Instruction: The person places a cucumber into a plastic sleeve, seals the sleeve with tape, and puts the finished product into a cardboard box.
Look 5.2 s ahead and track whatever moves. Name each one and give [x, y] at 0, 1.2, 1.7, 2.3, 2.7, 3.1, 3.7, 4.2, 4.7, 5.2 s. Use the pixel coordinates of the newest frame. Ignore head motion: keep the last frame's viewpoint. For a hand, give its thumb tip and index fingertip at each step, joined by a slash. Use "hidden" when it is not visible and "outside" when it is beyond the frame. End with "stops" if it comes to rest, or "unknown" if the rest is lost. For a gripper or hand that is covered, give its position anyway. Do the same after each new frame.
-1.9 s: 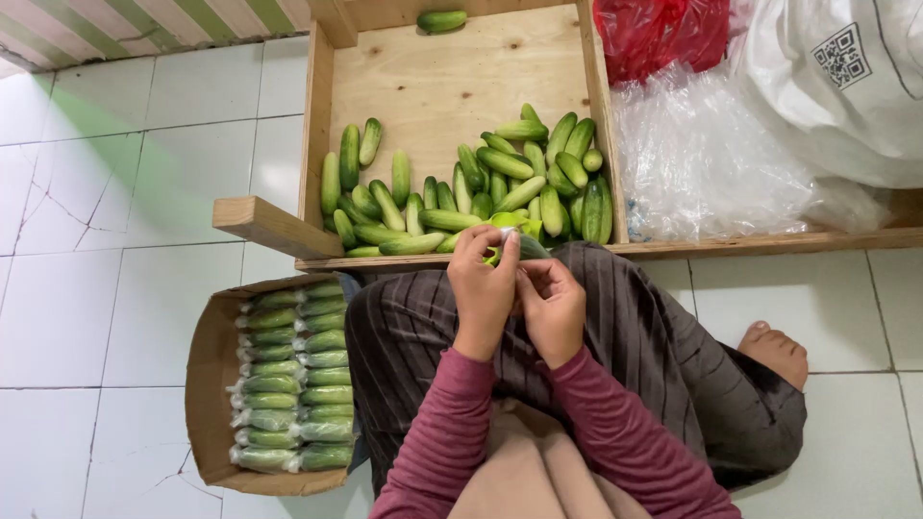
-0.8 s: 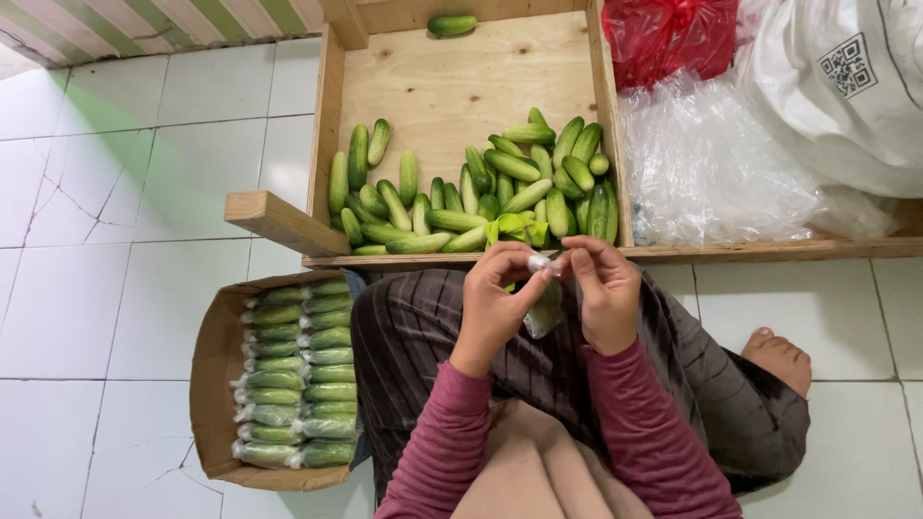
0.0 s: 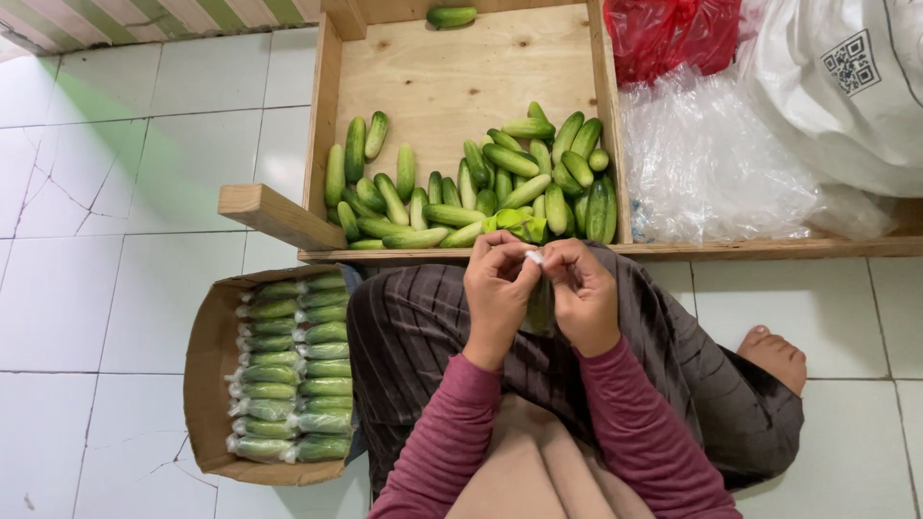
cucumber in knotted plastic sleeve: [539, 306] [534, 338] [469, 306] [326, 394] [326, 398] [328, 409] [338, 404] [331, 408] stops
left hand: [533, 257]/[532, 246] [539, 280]/[540, 252] [440, 270]/[405, 246] [293, 419]/[285, 408] [347, 429]/[341, 421] [350, 447]/[335, 433] [349, 447]/[335, 435] [348, 409]/[340, 400] [418, 300]/[415, 288] [477, 246]/[470, 236]
right hand: [544, 256]/[543, 269] [566, 246]/[564, 255] [471, 315]/[471, 278] [334, 418]/[326, 381] [332, 410]/[337, 382] [339, 418]/[335, 398] [354, 400]/[353, 391] [327, 381]/[317, 369] [481, 295]/[488, 257] [498, 275]/[502, 256]

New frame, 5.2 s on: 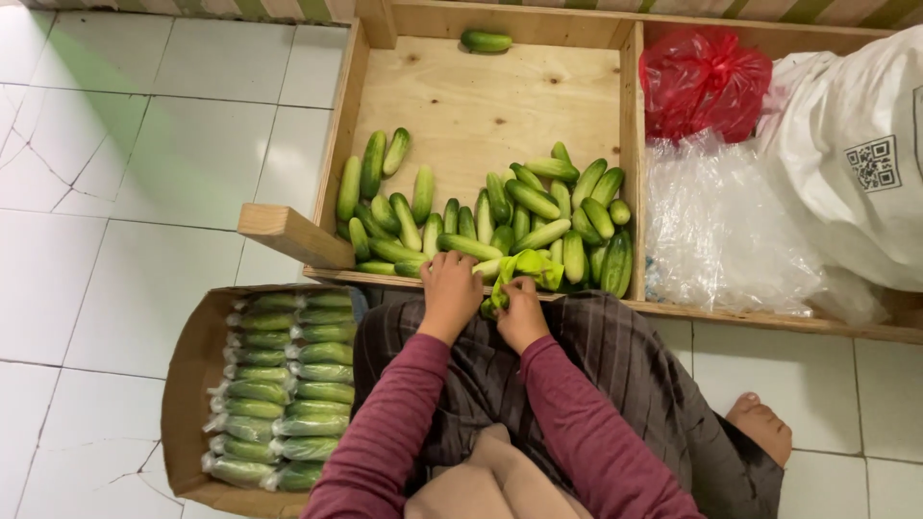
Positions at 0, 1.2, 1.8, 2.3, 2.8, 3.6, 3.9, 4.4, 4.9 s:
lime green cloth: [526, 271] [532, 275] [526, 282] [523, 269] [546, 273] [543, 269] [538, 275] [508, 276] [506, 274]
green cucumber with pale tip: hidden hidden [517, 252] [512, 292] [525, 295] [526, 292] [519, 293] [503, 284] [499, 281]
left hand: [480, 276]/[475, 265] [490, 210]/[477, 205] [513, 279]/[510, 252] [502, 273]/[521, 269] [533, 286]/[539, 285] [529, 286]/[532, 281] [525, 283]/[530, 270] [504, 268]/[511, 258] [487, 258]/[501, 259]
right hand: [498, 308]/[503, 288] [501, 306]/[495, 295] [542, 260]/[555, 247] [513, 272]/[539, 243] [549, 252]/[554, 255] [540, 261]/[556, 256] [553, 258]/[556, 250] [515, 277]/[527, 246] [507, 283]/[515, 257]

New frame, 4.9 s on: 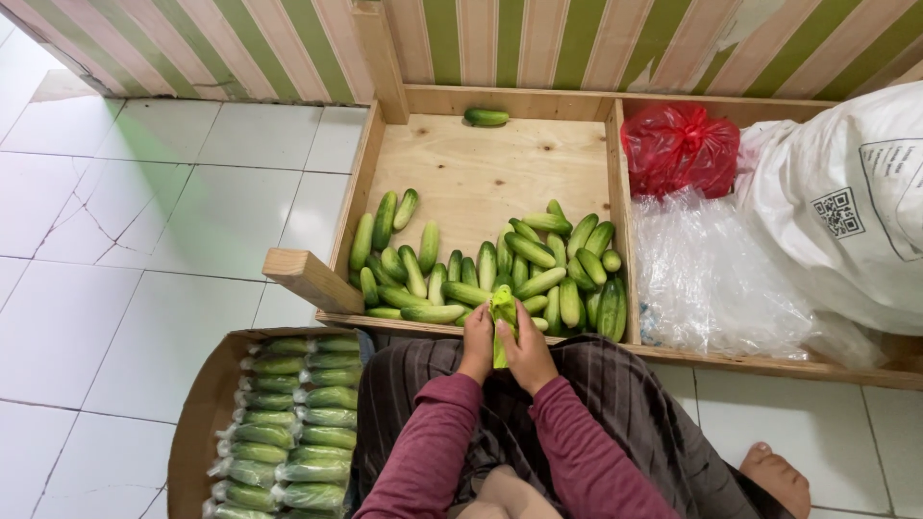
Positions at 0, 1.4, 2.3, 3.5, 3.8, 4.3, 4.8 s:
lime green cloth: [502, 313] [499, 321] [526, 301] [533, 306] [501, 325] [506, 315] [524, 307]
green cucumber with pale tip: [498, 324] [501, 304] [521, 342] [522, 340] [499, 306] [503, 312] [514, 336]
left hand: [487, 302]/[499, 303] [486, 296]/[495, 293] [520, 315]/[521, 312] [522, 312]/[523, 308] [487, 302]/[499, 300] [492, 303]/[499, 298] [510, 311]/[515, 315]
right hand: [501, 319]/[510, 296] [506, 325]/[508, 294] [535, 311]/[540, 288] [540, 311]/[545, 306] [503, 332]/[505, 322] [510, 326]/[516, 317] [532, 313]/[535, 306]

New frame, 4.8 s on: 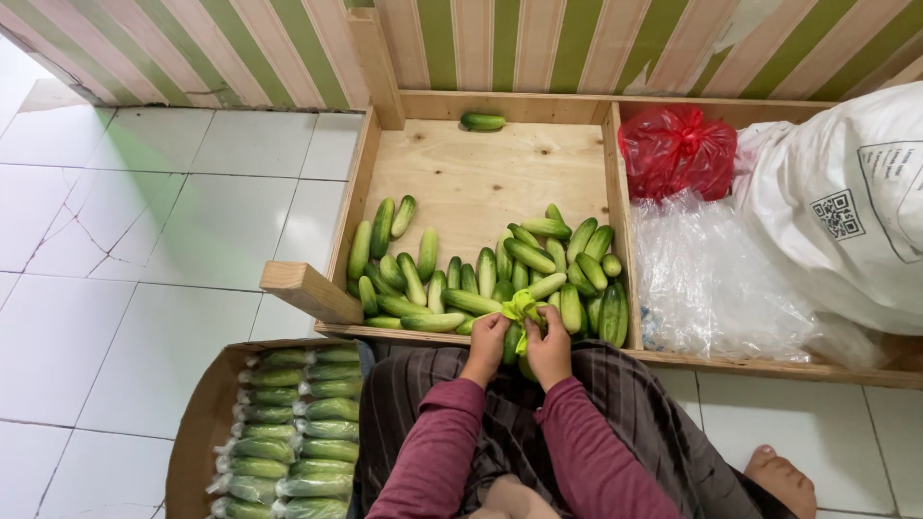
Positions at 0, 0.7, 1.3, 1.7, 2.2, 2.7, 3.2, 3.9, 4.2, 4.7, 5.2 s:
lime green cloth: [522, 311] [513, 317] [513, 317] [523, 310] [498, 329] [496, 331] [503, 326] [496, 336] [516, 316] [484, 345] [490, 341]
green cucumber with pale tip: [512, 340] [506, 338] [506, 337] [512, 339] [494, 312] [490, 315] [499, 308] [497, 309] [509, 343] [482, 307] [500, 307]
left hand: [508, 315]/[513, 319] [498, 306]/[503, 309] [501, 304]/[506, 307] [509, 307]/[511, 310] [483, 298]/[489, 305] [478, 297]/[486, 302] [492, 301]/[497, 303] [485, 302]/[491, 299] [504, 307]/[513, 310] [470, 297]/[483, 302] [485, 294]/[493, 299]
right hand: [530, 317]/[533, 311] [520, 322]/[523, 316] [524, 324]/[526, 319] [530, 318]/[534, 312] [505, 335]/[509, 323] [501, 337]/[506, 326] [509, 332]/[513, 324] [499, 341]/[500, 328] [520, 319]/[525, 310] [491, 351]/[490, 339] [497, 341]/[497, 334]

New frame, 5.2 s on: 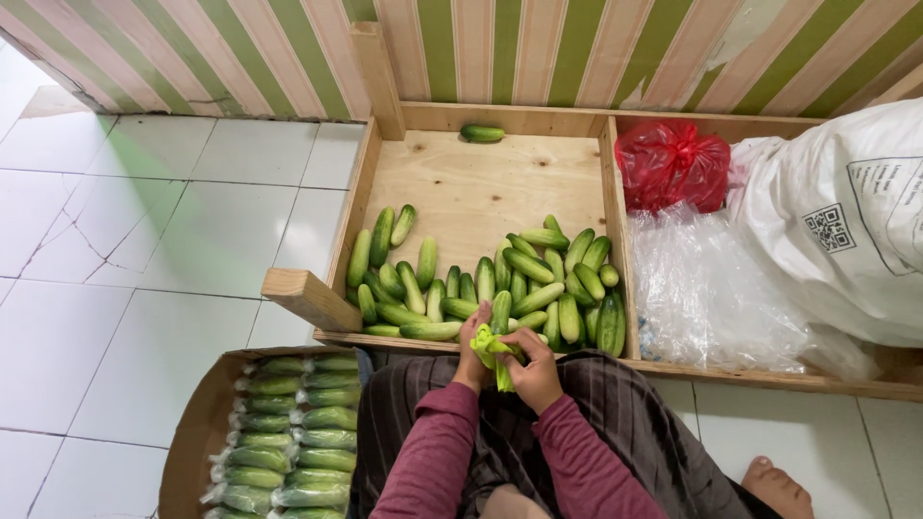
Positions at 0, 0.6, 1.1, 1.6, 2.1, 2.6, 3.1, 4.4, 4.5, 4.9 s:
lime green cloth: [490, 349] [505, 327] [512, 325] [499, 334] [488, 346] [515, 327] [511, 335] [540, 318] stops
green cucumber with pale tip: [499, 316] [502, 349] [508, 351] [505, 312] [495, 314] [503, 349] [502, 356] [582, 332] [608, 347] [666, 379]
left hand: [484, 303]/[492, 307] [492, 314]/[499, 312] [502, 315]/[510, 314] [490, 312]/[497, 306] [484, 310]/[491, 301] [504, 318]/[511, 318] [502, 318]/[511, 316] [567, 328]/[559, 319] [598, 338]/[589, 327] [664, 304]/[657, 303]
right hand: [498, 349]/[497, 341] [518, 329]/[516, 319] [525, 325]/[528, 312] [505, 336]/[508, 322] [496, 348]/[496, 333] [526, 328]/[529, 315] [523, 338]/[526, 322] [570, 337]/[569, 339] [601, 349]/[596, 345] [668, 382]/[657, 379]

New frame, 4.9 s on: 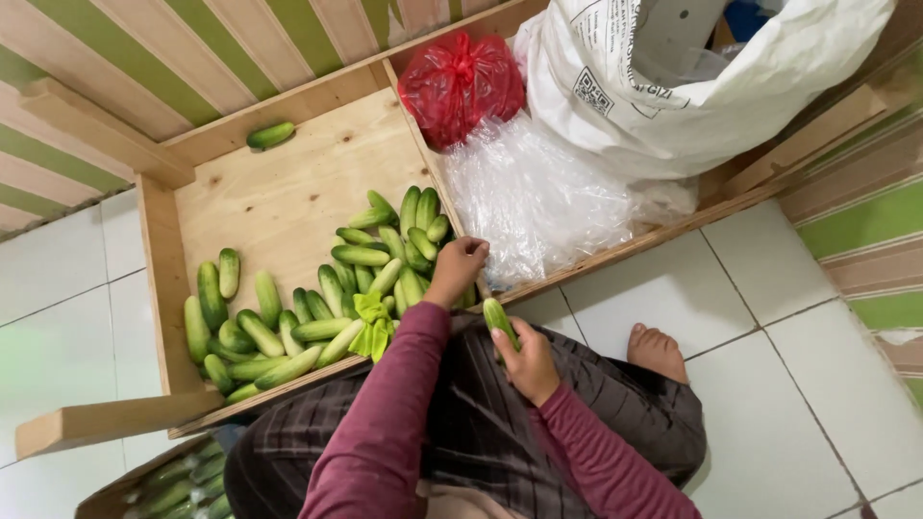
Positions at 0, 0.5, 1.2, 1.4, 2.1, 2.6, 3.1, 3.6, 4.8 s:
green cucumber with pale tip: [500, 324] [499, 320] [500, 324] [500, 323] [487, 323] [394, 343] [320, 411] [280, 463] [367, 433]
clear plastic sleeve: hidden hidden [492, 172] [453, 182] [375, 342] [338, 385] [333, 419] [333, 454] [345, 426]
left hand: [489, 244]/[487, 244] [513, 236]/[497, 229] [498, 200]/[486, 193] [454, 211]/[460, 197] [360, 329]/[373, 330] [316, 390]/[338, 394] [318, 429]/[321, 427] [339, 461]/[314, 414] [393, 463]/[389, 425]
right hand: [499, 329]/[496, 327] [495, 325]/[489, 324] [498, 326]/[492, 325] [498, 325]/[493, 325] [483, 323]/[477, 321] [402, 371]/[406, 318] [333, 421]/[340, 385] [284, 460]/[267, 422] [324, 424]/[321, 430]

